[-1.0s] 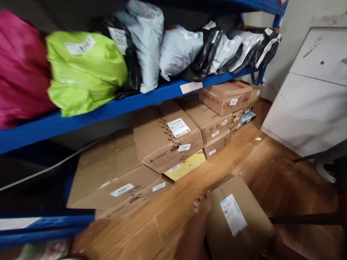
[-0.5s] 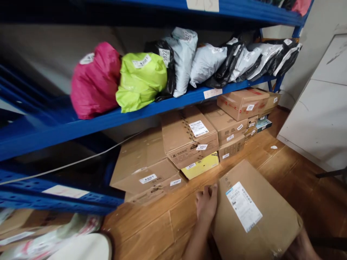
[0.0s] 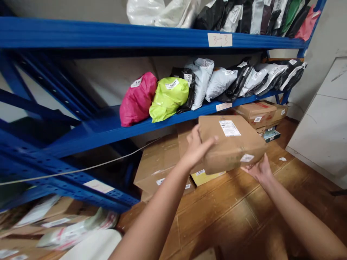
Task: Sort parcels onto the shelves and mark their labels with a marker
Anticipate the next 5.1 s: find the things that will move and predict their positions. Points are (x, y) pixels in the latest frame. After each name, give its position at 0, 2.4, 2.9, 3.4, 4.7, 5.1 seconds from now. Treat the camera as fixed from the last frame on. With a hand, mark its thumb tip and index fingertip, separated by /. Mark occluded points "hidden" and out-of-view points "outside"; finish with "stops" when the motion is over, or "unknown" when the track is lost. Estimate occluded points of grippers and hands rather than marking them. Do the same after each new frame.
plain brown box with blue-white label: (232, 143) (218, 128) stops
box with green print and yellow tape: hidden (214, 237) (190, 194) (197, 149) (198, 155) (158, 184)
left hand: (216, 138)/(200, 124) (186, 240)/(183, 242) (126, 224)/(139, 188) (184, 178)/(169, 147) unknown

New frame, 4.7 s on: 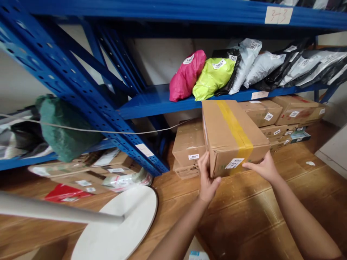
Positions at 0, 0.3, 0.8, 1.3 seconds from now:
box with green print and yellow tape: (233, 136) (201, 151) (195, 144) (190, 147)
right hand: (241, 164)/(252, 142) (218, 182)/(226, 166) (202, 178)/(204, 170) (195, 182)/(196, 181)

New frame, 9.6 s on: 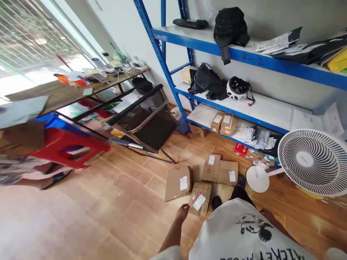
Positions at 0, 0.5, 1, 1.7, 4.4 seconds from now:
right hand: (259, 215)/(262, 216) (254, 190)/(256, 188) (236, 159)/(238, 159) (233, 149)/(232, 149) (216, 157)/(218, 151)

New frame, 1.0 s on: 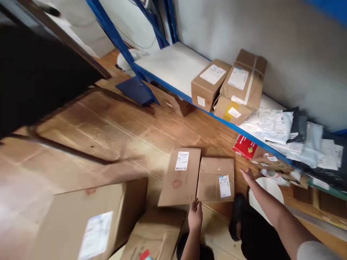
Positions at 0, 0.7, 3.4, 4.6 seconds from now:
flat cardboard box with red stamp: (181, 177) (181, 177) (189, 175) (212, 166)
left hand: (198, 202)/(200, 198) (207, 182)/(210, 175) (168, 183)/(168, 188) (203, 181)/(193, 171)
right hand: (240, 169)/(242, 168) (234, 147)/(231, 146) (202, 158)/(208, 146) (215, 170)/(199, 162)

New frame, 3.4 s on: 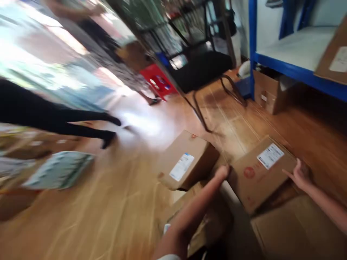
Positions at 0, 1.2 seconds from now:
flat cardboard box with red stamp: (263, 173) (323, 184)
left hand: (237, 168)/(235, 172) (282, 198)/(269, 173)
right hand: (284, 170)/(297, 160) (308, 201)/(283, 167)

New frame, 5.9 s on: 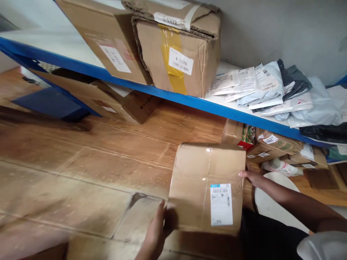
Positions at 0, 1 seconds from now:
square taped box with blue-white label: (207, 188) (232, 146)
left hand: (166, 200)/(171, 207) (205, 148)/(198, 135)
right hand: (239, 175)/(234, 161) (241, 176)/(237, 176)

